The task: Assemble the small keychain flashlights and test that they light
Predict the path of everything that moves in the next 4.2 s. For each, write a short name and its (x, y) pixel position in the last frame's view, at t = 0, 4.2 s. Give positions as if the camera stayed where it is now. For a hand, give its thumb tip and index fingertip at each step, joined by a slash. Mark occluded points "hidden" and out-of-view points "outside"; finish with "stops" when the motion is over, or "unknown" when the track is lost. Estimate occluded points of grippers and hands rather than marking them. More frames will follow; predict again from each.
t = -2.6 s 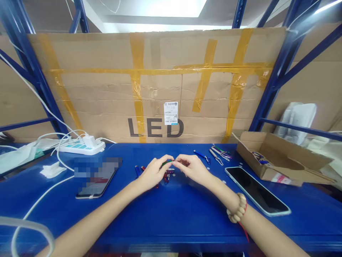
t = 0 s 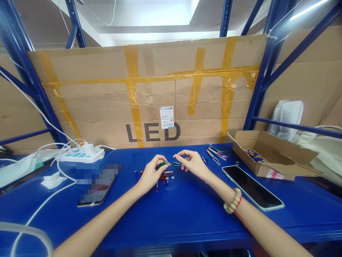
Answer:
green keychain flashlight: (161, 164) (155, 155)
left hand: (168, 163)/(168, 162) (162, 156)/(162, 155)

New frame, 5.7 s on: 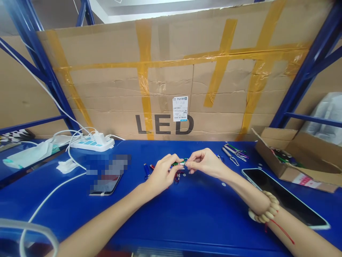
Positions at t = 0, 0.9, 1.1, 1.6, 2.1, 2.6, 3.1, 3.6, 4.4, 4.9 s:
green keychain flashlight: (176, 164) (171, 158) (172, 161) (173, 164) (174, 162) (173, 160) (177, 165) (176, 164) (171, 159) (168, 155)
silver flashlight end cap: (183, 163) (180, 155) (181, 158) (182, 160) (181, 159) (182, 158) (185, 161) (183, 162) hidden hidden
left hand: (180, 164)/(181, 166) (180, 156)/(182, 157) (182, 158)/(183, 161) (183, 161)/(178, 165) (184, 161)/(184, 159) (182, 158)/(183, 161) (184, 163)/(182, 167) (180, 162)/(180, 166) (181, 156)/(179, 156) (176, 152)/(173, 150)
right hand: (183, 168)/(187, 167) (183, 161)/(183, 158) (186, 158)/(183, 160) (182, 159)/(185, 163) (181, 159)/(183, 162) (187, 159)/(182, 159) (189, 159)/(187, 163) (186, 160)/(186, 163) (186, 156)/(186, 152) (200, 158)/(198, 156)

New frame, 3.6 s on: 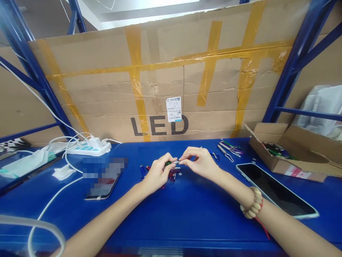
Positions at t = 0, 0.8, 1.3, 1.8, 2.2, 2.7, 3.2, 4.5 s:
green keychain flashlight: (170, 163) (166, 159) (162, 155) (165, 158) (169, 162) (169, 162) (165, 158) (166, 158)
left hand: (174, 162)/(174, 166) (174, 156)/(173, 156) (170, 152)/(167, 150) (176, 160)/(172, 155) (180, 166)/(178, 159) (179, 165)/(175, 162) (176, 160)/(167, 158) (175, 159)/(175, 155)
right hand: (179, 159)/(180, 162) (180, 156)/(180, 151) (195, 157)/(193, 155) (186, 166)/(186, 165) (177, 161)/(177, 163) (176, 164)/(174, 163) (185, 164)/(183, 165) (194, 165)/(193, 164)

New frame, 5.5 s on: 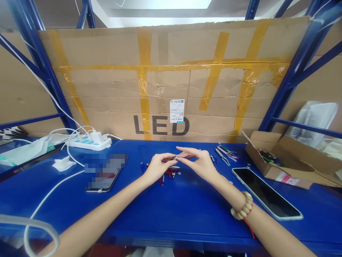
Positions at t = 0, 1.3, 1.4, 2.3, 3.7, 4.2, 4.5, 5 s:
silver flashlight end cap: (177, 157) (177, 155) (178, 156) (180, 164) (180, 159) (179, 162) (178, 159) (177, 157)
left hand: (178, 161)/(180, 157) (178, 157)/(176, 159) (179, 158)/(177, 161) (180, 166)/(181, 167) (179, 161)/(180, 164) (176, 164)/(177, 165) (177, 160)/(178, 160) (178, 159)/(178, 155)
right hand: (178, 159)/(175, 148) (180, 156)/(179, 155) (181, 157)/(179, 156) (183, 164)/(185, 172) (182, 159)/(181, 161) (177, 162)/(179, 165) (178, 158)/(178, 160) (180, 155)/(179, 157)

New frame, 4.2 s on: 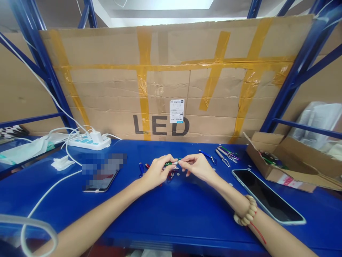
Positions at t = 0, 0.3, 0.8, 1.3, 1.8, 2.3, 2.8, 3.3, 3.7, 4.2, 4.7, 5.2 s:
green keychain flashlight: (170, 163) (169, 161) (168, 161) (164, 154) (162, 154) (164, 156) (165, 158) (168, 163) (167, 164) (168, 165) (203, 155) (191, 151)
green carabiner clip: hidden hidden hidden (183, 161) (179, 156) (174, 157) (178, 153) (175, 155) (175, 159) hidden hidden hidden
silver flashlight end cap: (177, 163) (176, 159) (176, 158) (169, 148) (164, 148) (167, 149) (169, 152) (172, 160) (171, 162) hidden hidden hidden
left hand: (175, 164)/(176, 166) (176, 161)/(177, 161) (176, 160)/(177, 156) (174, 154)/(172, 151) (174, 152)/(168, 158) (173, 157)/(165, 160) (176, 162)/(166, 163) (177, 167)/(168, 170) (173, 169)/(168, 172) (175, 169)/(173, 158) (161, 156)/(162, 152) (167, 151)/(168, 148)
right hand: (175, 162)/(177, 165) (177, 159)/(177, 160) (178, 155)/(177, 158) (186, 162)/(184, 162) (182, 159)/(182, 161) (175, 165)/(171, 159) (180, 158)/(177, 160) (179, 159)/(174, 159) (175, 167)/(171, 154) (175, 164)/(172, 165) (208, 157)/(208, 156) (196, 155)/(194, 154)

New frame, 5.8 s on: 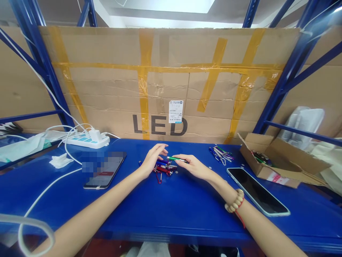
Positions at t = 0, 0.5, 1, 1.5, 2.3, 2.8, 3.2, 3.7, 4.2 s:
green keychain flashlight: (173, 158) (175, 161) (175, 163) (177, 162) (179, 162) (178, 162) (179, 158) (195, 156) (212, 153)
green carabiner clip: (185, 161) (185, 162) (187, 164) hidden hidden hidden hidden hidden (217, 161)
left hand: (166, 145)/(169, 147) (164, 146)/(168, 148) (164, 146)/(168, 148) (164, 147)/(168, 149) (166, 149)/(170, 151) (166, 150)/(170, 152) (165, 155)/(168, 154) (165, 161)/(165, 161) (172, 159)/(174, 154)
right hand: (175, 161)/(168, 158) (174, 163)/(170, 162) (174, 165)/(170, 164) (174, 164)/(170, 163) (173, 165)/(174, 165) (175, 163)/(172, 163) (182, 157)/(178, 158) (206, 154)/(204, 151) (172, 163)/(169, 158)

